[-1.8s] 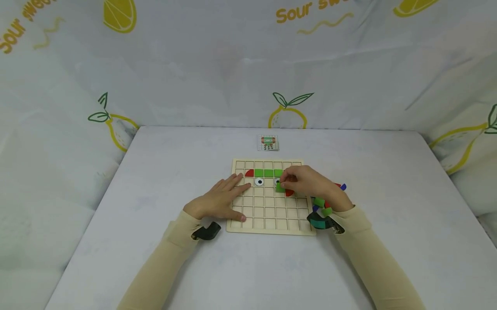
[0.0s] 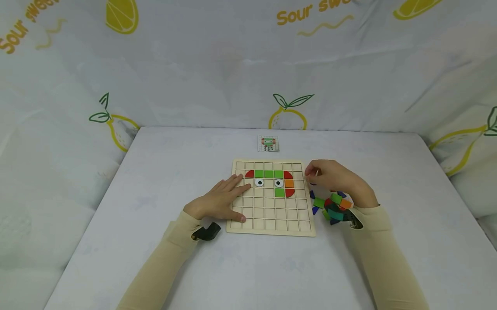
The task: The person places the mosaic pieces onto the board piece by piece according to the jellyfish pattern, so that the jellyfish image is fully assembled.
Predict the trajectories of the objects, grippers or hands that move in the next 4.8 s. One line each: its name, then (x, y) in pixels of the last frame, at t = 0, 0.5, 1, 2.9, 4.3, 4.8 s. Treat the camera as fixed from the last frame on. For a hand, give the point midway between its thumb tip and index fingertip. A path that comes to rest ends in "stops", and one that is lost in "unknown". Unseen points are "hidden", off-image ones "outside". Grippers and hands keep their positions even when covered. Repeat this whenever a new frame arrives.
green square tile: (319, 202) (319, 202) (316, 184) (282, 177) (270, 192) (269, 192)
blue semicircle tile: hidden (314, 182) (316, 176) hidden (317, 170) (317, 170)
blue semicircle tile: (312, 195) (312, 195) (310, 181) hidden (309, 176) (309, 176)
right hand: (312, 179) (324, 188) (323, 179) (289, 179) (274, 194) (274, 195)

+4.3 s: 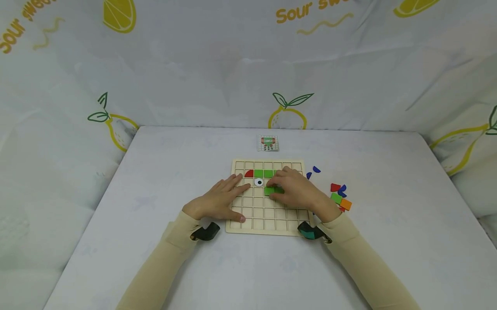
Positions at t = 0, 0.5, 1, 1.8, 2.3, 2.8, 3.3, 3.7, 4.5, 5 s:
green square tile: (336, 198) (336, 198) (336, 198) (336, 198) (336, 198) (336, 198) (336, 198) (337, 191) (307, 175) (280, 172)
right hand: (273, 193) (274, 194) (273, 194) (333, 177) (343, 193) (341, 202) (342, 202) (344, 192) (315, 174) (289, 169)

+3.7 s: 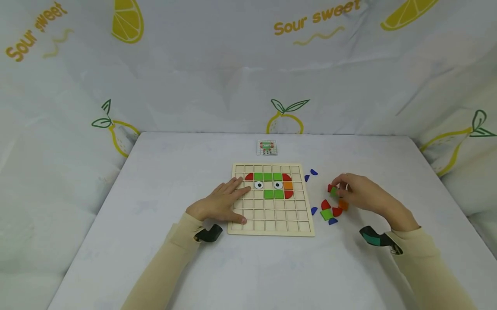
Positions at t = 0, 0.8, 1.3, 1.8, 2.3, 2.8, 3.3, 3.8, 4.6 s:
green square tile: (334, 192) (306, 176) (279, 174) (264, 178) (259, 189) (258, 194) stops
right hand: (340, 193) (312, 175) (288, 172) (270, 178) (264, 187) (262, 191) (262, 191) (263, 189) (261, 185)

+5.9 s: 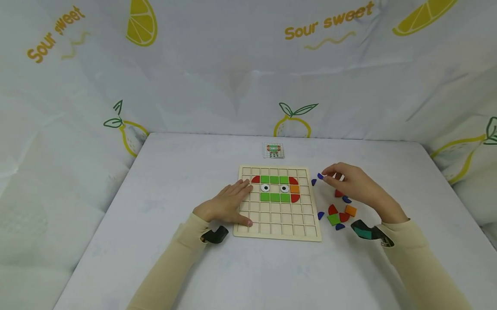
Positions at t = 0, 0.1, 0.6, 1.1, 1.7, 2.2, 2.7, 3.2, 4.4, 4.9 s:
orange square tile: (350, 210) (350, 210) (350, 210) (350, 210) (350, 210) (350, 210) (350, 209) (347, 201) (271, 175) (256, 179)
right hand: (330, 179) (332, 181) (342, 188) (340, 200) (335, 208) (347, 202) (358, 213) (351, 204) (276, 178) (261, 182)

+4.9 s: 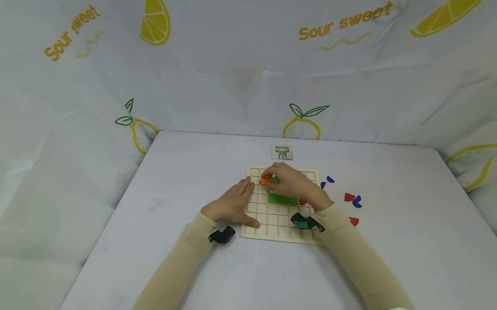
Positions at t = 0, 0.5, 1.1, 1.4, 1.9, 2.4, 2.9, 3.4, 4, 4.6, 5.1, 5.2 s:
right hand: (270, 184) (268, 188) (267, 190) (267, 189) (279, 188) (309, 182) (335, 180) (346, 190) (348, 198) stops

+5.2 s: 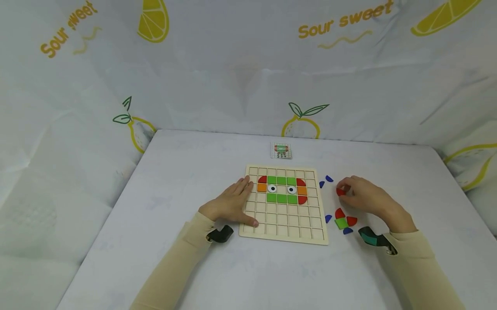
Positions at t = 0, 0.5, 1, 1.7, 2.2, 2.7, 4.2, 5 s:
red quarter-circle tile: (341, 191) (326, 181) (297, 175) (269, 188) (261, 194) stops
right hand: (345, 195) (330, 185) (302, 180) (273, 192) (265, 197) (266, 199) (272, 190) (307, 186)

